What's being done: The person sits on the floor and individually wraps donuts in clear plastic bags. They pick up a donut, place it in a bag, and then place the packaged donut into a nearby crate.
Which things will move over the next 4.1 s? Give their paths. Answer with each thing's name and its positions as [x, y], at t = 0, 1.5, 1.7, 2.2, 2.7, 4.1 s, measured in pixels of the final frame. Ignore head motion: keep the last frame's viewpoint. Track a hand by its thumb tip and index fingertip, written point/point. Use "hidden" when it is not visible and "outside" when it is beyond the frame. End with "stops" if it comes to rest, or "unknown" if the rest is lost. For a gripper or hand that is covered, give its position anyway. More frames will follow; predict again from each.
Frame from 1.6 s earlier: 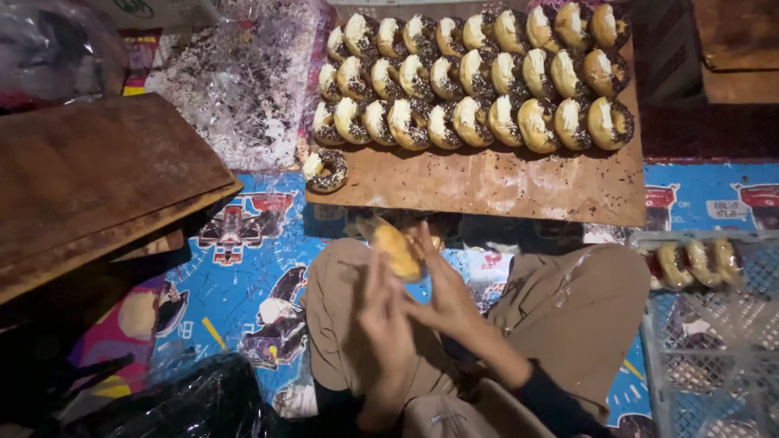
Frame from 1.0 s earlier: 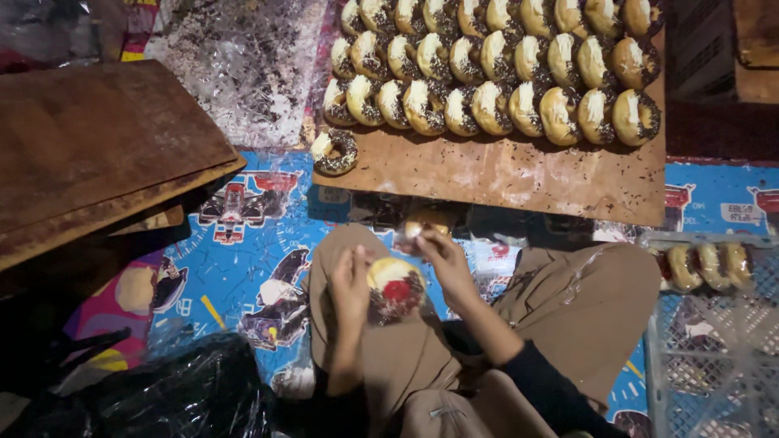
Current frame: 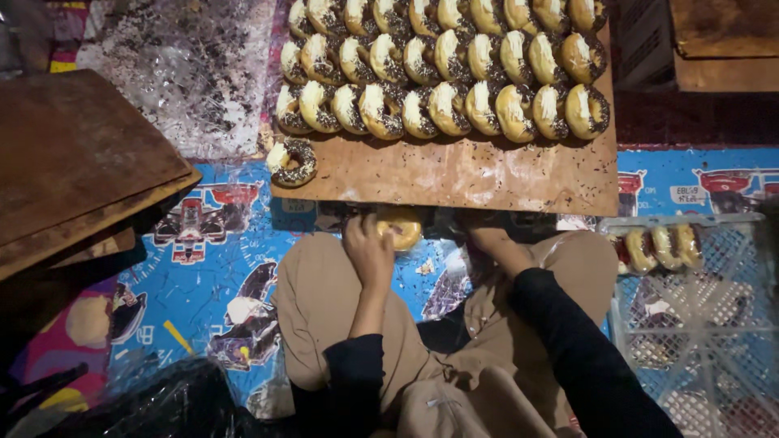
chocolate sprinkle and cream donut: [291, 162] [291, 162] [294, 153] [374, 157] [378, 257] [433, 295]
small clear wrapper with red logo: hidden [237, 273] [269, 270] [288, 258] [337, 243] [430, 292]
left hand: [391, 234]/[374, 218] [213, 269]/[220, 259] [242, 275]/[247, 266] [256, 260]/[265, 247] [303, 241]/[311, 219] [423, 272]/[414, 274]
right hand: [457, 215]/[459, 203] [303, 192]/[327, 173] [290, 177]/[303, 123] [381, 196]/[417, 158] [382, 282]/[405, 243] [424, 272]/[425, 260]

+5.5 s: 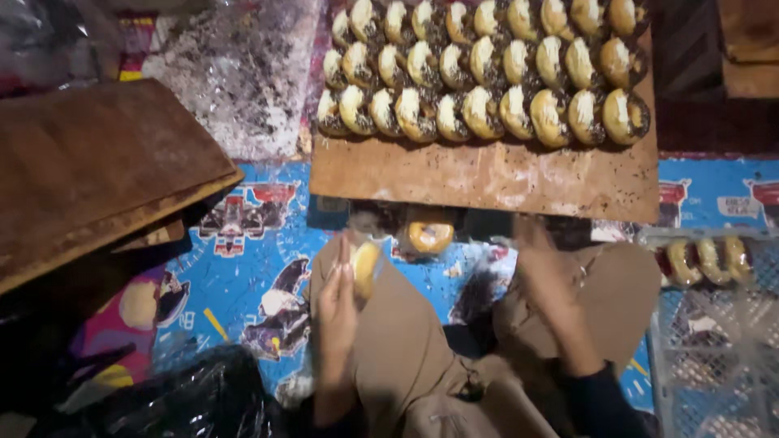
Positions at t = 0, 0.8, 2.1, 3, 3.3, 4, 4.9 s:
chocolate and cream donut in clear wrapper: [430, 234] [430, 234] [464, 262] [691, 378] [704, 377] [709, 384] outside
chocolate sprinkle and cream donut: [364, 268] [394, 300] [471, 249] [657, 385] [669, 388] [676, 394] outside
pair of wrapped donuts: hidden hidden [467, 269] [713, 348] [723, 349] [723, 355] outside
small clear wrapper with red logo: [364, 260] [395, 297] [481, 246] [694, 395] [710, 399] [710, 403] outside
left hand: [348, 267]/[347, 237] [363, 261]/[371, 264] [460, 247]/[453, 239] [615, 399]/[652, 379] [635, 394]/[665, 362] [637, 385]/[673, 337] [575, 294]/[583, 260]
right hand: [502, 258]/[513, 226] [424, 256]/[417, 257] [456, 256]/[475, 237] [588, 387]/[656, 328] [584, 383]/[665, 323] [590, 390]/[650, 325] outside

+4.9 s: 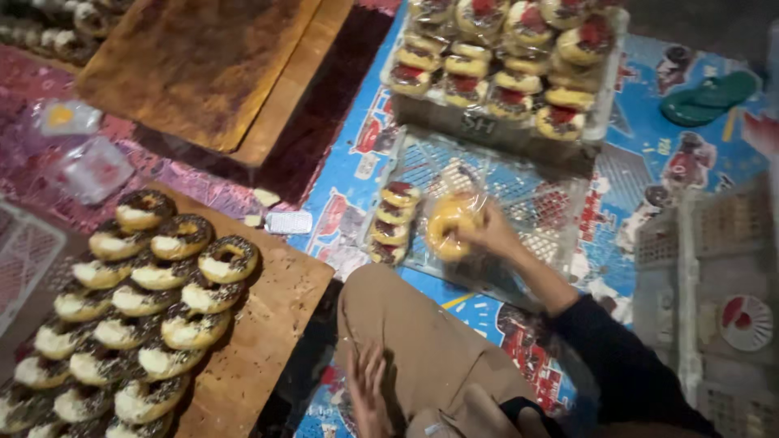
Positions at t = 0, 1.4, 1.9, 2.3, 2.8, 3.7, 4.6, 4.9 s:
chocolate and cream donut in clear wrapper: [453, 232] hidden hidden hidden outside stops
chocolate sprinkle and cream donut: [454, 224] hidden hidden hidden outside stops
pair of wrapped donuts: [450, 241] hidden hidden hidden outside stops
small clear wrapper with red logo: [456, 219] hidden hidden hidden outside stops
pack of clear plastic bags with red logos: [94, 170] [94, 170] [180, 227] [174, 280] hidden outside outside outside
left hand: [370, 375]/[348, 343] [359, 434]/[347, 407] outside/[352, 417] outside/[355, 416] outside/[353, 437] outside outside outside
right hand: [453, 239]/[454, 201] [259, 198]/[261, 186] [254, 219]/[223, 201] [218, 200]/[212, 196] [247, 367]/[240, 368] outside outside outside

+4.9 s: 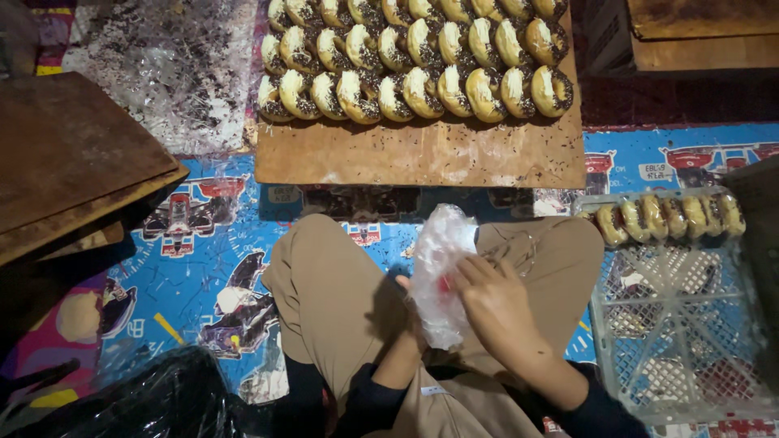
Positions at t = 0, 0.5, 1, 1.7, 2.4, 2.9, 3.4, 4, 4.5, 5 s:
pack of clear plastic bags with red logos: [442, 275] [460, 276] [450, 273] [476, 263] [512, 290] [541, 298] [532, 285] stops
left hand: [396, 278]/[452, 250] [424, 293]/[464, 256] [435, 274]/[454, 259] [464, 315]/[480, 266] [490, 278]/[503, 271] [517, 287]/[519, 268] [495, 273]/[496, 251] [490, 265]/[497, 238] [498, 270]/[509, 263] [508, 267]/[502, 258]
right hand: [464, 293]/[458, 278] [475, 270]/[478, 263] [437, 290]/[453, 259] [463, 281]/[482, 252] [508, 286]/[522, 259] [544, 291]/[551, 276] [542, 285]/[549, 251] [522, 282]/[532, 270] [532, 290]/[533, 272] [529, 280]/[539, 254]

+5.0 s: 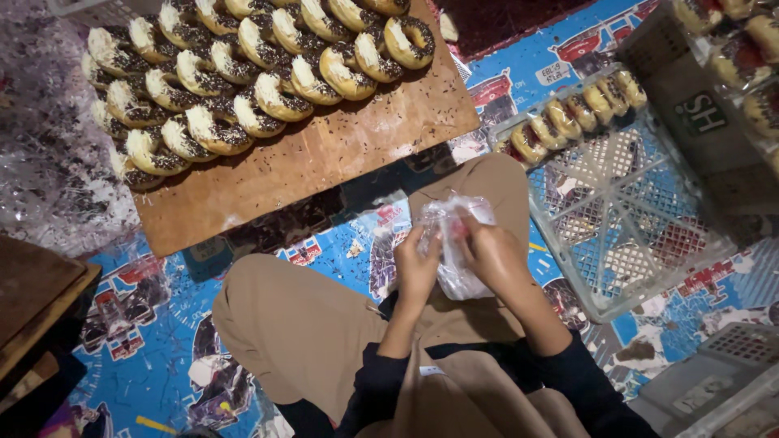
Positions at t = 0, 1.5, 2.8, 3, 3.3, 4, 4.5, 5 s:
left hand: [438, 237]/[431, 230] [426, 228]/[425, 235] [428, 235]/[426, 222] [427, 235]/[427, 223] [436, 238]/[438, 225] [442, 238]/[447, 224] [445, 228]/[444, 228] [446, 247]/[457, 236]
right hand: [460, 243]/[460, 213] [451, 247]/[460, 242] [446, 269]/[456, 226] [452, 264]/[460, 238] [449, 260]/[466, 244] [467, 250]/[469, 232] [469, 258]/[476, 246] [473, 246]/[478, 239]

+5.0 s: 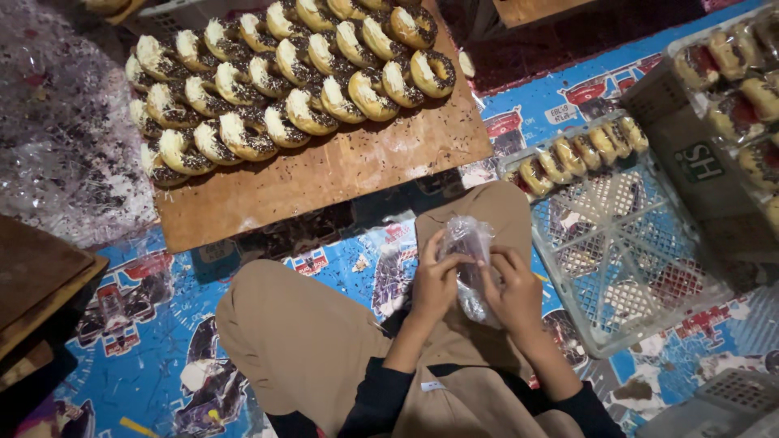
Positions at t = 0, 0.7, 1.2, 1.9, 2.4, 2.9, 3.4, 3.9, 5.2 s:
pack of clear plastic bags with red logos: [469, 264] [474, 279] [459, 274] [462, 283] [460, 286] [461, 287] [463, 277] [471, 287] [468, 287]
left hand: [455, 264]/[467, 255] [460, 273]/[456, 265] [423, 264]/[422, 264] [439, 260]/[426, 258] [411, 253]/[418, 266] [439, 266]/[436, 264] [463, 275]/[455, 266] [464, 283]/[458, 272] [451, 277]/[455, 278]
right hand: [482, 264]/[487, 259] [494, 251]/[489, 234] [496, 246]/[490, 232] [479, 249]/[478, 240] [478, 254]/[474, 246] [481, 250]/[479, 251] [480, 272]/[473, 242] [493, 277]/[479, 251] [486, 261]/[477, 245]

